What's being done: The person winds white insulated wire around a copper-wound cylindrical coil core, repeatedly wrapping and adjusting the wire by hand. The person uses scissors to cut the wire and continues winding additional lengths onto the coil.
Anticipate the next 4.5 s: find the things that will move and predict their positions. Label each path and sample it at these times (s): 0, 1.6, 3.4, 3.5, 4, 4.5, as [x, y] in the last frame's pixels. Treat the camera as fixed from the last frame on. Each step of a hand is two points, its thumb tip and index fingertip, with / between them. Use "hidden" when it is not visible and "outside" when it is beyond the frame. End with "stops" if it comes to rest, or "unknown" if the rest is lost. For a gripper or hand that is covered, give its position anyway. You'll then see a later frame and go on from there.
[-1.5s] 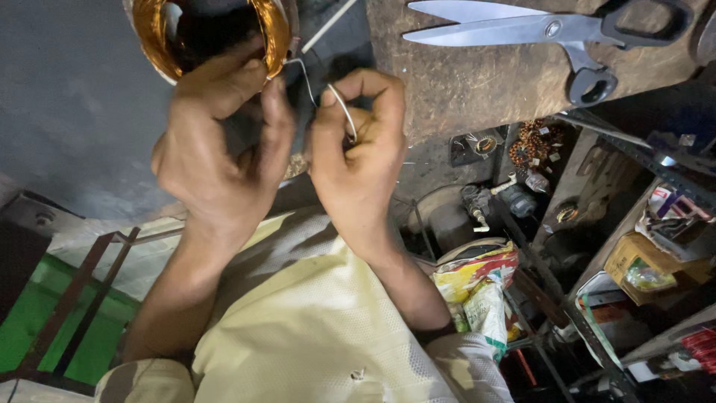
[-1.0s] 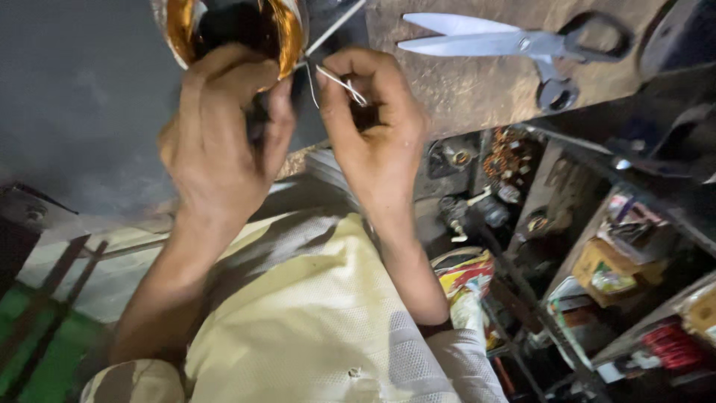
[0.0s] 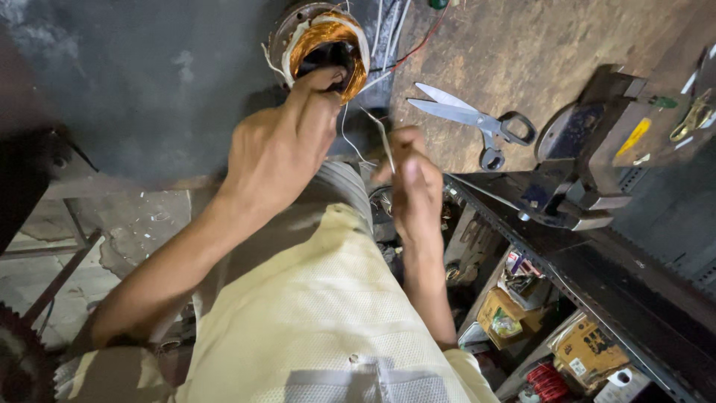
copper-wound coil core with leads: [321, 54] [320, 64] [315, 66] [312, 63] [336, 47] [319, 45]
white insulated wire: [378, 132] [340, 165] [467, 113] [454, 124] [368, 72] [394, 91]
left hand: [326, 120]/[325, 102] [329, 113]/[320, 96] [301, 84]/[294, 72] [299, 83]/[300, 67] [310, 95]/[316, 79] [321, 85]/[349, 66]
right hand: [413, 167]/[384, 178] [414, 77]/[436, 75] [699, 198]/[715, 186] [599, 175]/[603, 163] [364, 77]/[380, 28] [414, 125]/[408, 110]

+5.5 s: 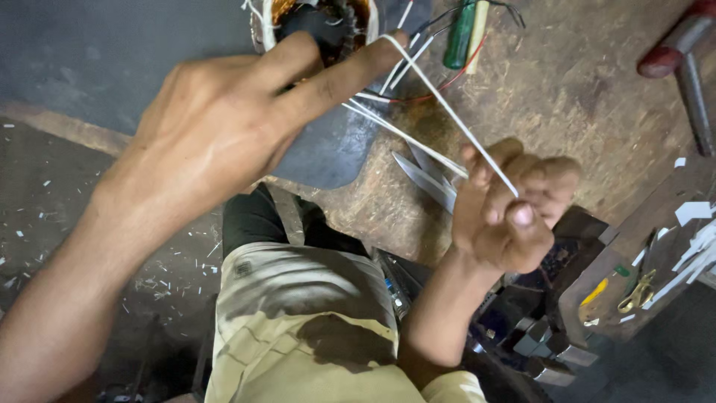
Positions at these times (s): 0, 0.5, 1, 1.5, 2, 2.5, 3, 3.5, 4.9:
copper-wound coil core with leads: [319, 22] outside [300, 11] [303, 12] [289, 6] outside outside [300, 36] [373, 21]
white insulated wire: [453, 115] [486, 33] [430, 26] [410, 20] [399, 11] [382, 16] outside [364, 141] [397, 113]
left hand: [280, 83]/[380, 51] [299, 102]/[368, 40] [282, 103]/[327, 38] [295, 95]/[299, 63] [296, 104]/[307, 58] [299, 98]/[299, 66] [307, 104]/[304, 74] [304, 119]/[299, 104] [354, 90]/[380, 71]
right hand: [514, 206]/[527, 181] [495, 126]/[543, 59] [444, 98]/[445, 85] [351, 86]/[367, 71] [347, 103]/[342, 80] [353, 100]/[348, 82] [356, 85]/[329, 68] [354, 113]/[359, 100] [398, 69]/[399, 45]

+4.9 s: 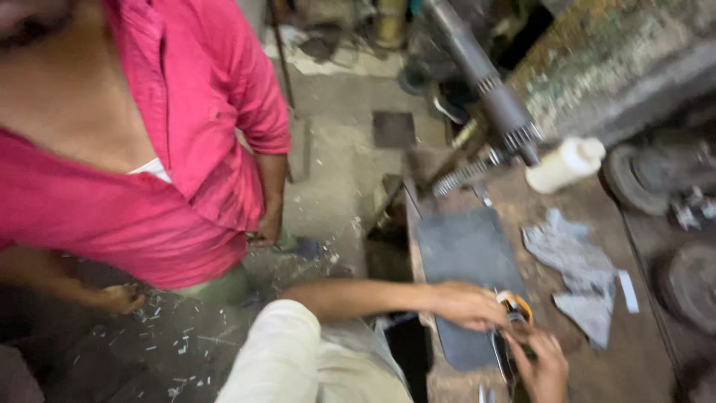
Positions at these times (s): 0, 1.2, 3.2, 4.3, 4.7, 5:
copper-wound coil core with leads: [514, 309] [504, 295] stops
white insulated wire: [497, 349] [549, 322] [559, 307] [518, 312] [515, 309] [516, 307]
left hand: [485, 325]/[505, 325] [466, 306]/[481, 314] stops
right hand: [506, 333]/[513, 325] [575, 338]/[573, 327] [584, 323]/[595, 318] [529, 331]/[539, 322] [523, 325]/[527, 317] [522, 325]/[525, 319]

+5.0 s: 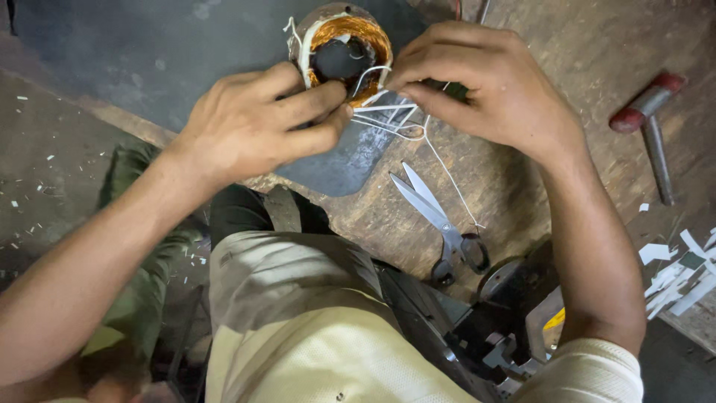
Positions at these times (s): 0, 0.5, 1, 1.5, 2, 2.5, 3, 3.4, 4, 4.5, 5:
white insulated wire: [376, 69] [379, 74] [373, 69] [370, 60] [372, 72] [374, 65] [365, 71] [363, 72] [363, 80] [364, 83] [362, 117]
left hand: [314, 125]/[334, 124] [314, 127]/[332, 127] [309, 125]/[334, 118] [309, 121]/[338, 118] [313, 120]/[344, 111] [310, 117]/[342, 110] [316, 114]/[340, 119] [309, 124]/[338, 117] [306, 115]/[344, 111] [310, 117]/[341, 117] [305, 115]/[333, 110]
right hand: [400, 96]/[399, 83] [400, 103]/[404, 87] [395, 112]/[388, 96] [395, 104]/[386, 90] [364, 124]/[380, 105] [370, 113]/[375, 105] [376, 114]/[379, 104] [375, 112]/[376, 102] [376, 118]/[377, 103] [369, 125]/[371, 102] [366, 116]/[369, 92]

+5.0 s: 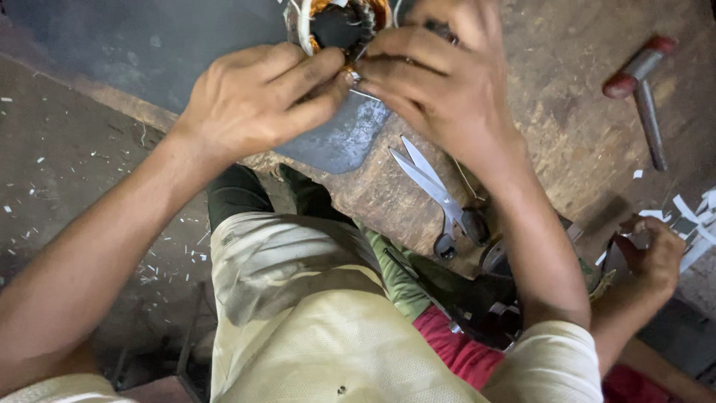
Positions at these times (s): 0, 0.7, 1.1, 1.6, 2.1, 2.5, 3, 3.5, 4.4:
copper-wound coil core with leads: [341, 25] [347, 17] [340, 22] [346, 36] [349, 35] [358, 38] [357, 36] [349, 35] [349, 43]
white insulated wire: [365, 94] [402, 125] [398, 129] [387, 55] [392, 43] [423, 79] [441, 85] [422, 78] [388, 66]
left hand: [306, 96]/[334, 88] [302, 87]/[329, 87] [296, 89]/[328, 89] [315, 95]/[333, 99] [324, 94]/[332, 100] [337, 87]/[334, 99] [325, 87]/[332, 98] [319, 91]/[338, 97] [325, 92]/[339, 98]
right hand: [368, 93]/[371, 67] [490, 91]/[496, 81] [463, 112]/[459, 70] [380, 96]/[398, 59] [421, 56]/[423, 19] [480, 83]/[485, 58] [492, 86]/[516, 49] unknown

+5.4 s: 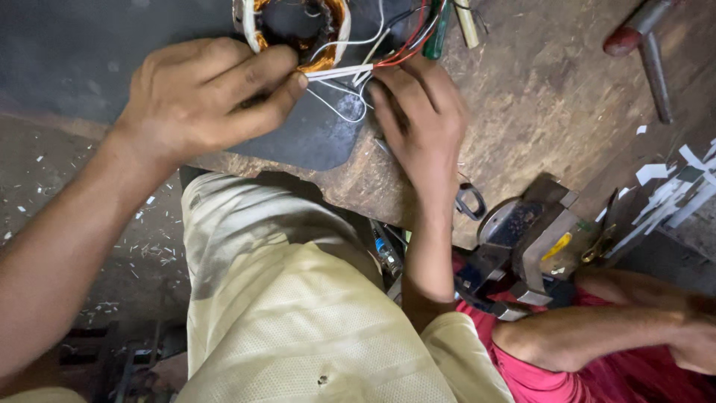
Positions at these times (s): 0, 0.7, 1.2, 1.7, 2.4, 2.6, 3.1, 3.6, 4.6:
copper-wound coil core with leads: [294, 22] [290, 23] [288, 25] [288, 23] [300, 16] [301, 0] [302, 2] [301, 4] [294, 3]
white insulated wire: [358, 43] [346, 26] [337, 30] [339, 114] [352, 112] [358, 108] [358, 113] stops
left hand: [275, 86]/[285, 93] [262, 88]/[280, 90] [259, 88]/[283, 86] [259, 84]/[283, 78] [272, 82]/[294, 78] [274, 82]/[297, 76] [274, 84]/[298, 81] [285, 80]/[297, 85] [268, 85]/[292, 82]
right hand: [379, 91]/[385, 72] [342, 105]/[342, 95] [347, 88]/[356, 80] [357, 76]/[383, 73] [373, 86]/[385, 75] [393, 81]/[394, 56] [380, 66]/[384, 46] [364, 85]/[383, 54] [372, 72]/[385, 48]

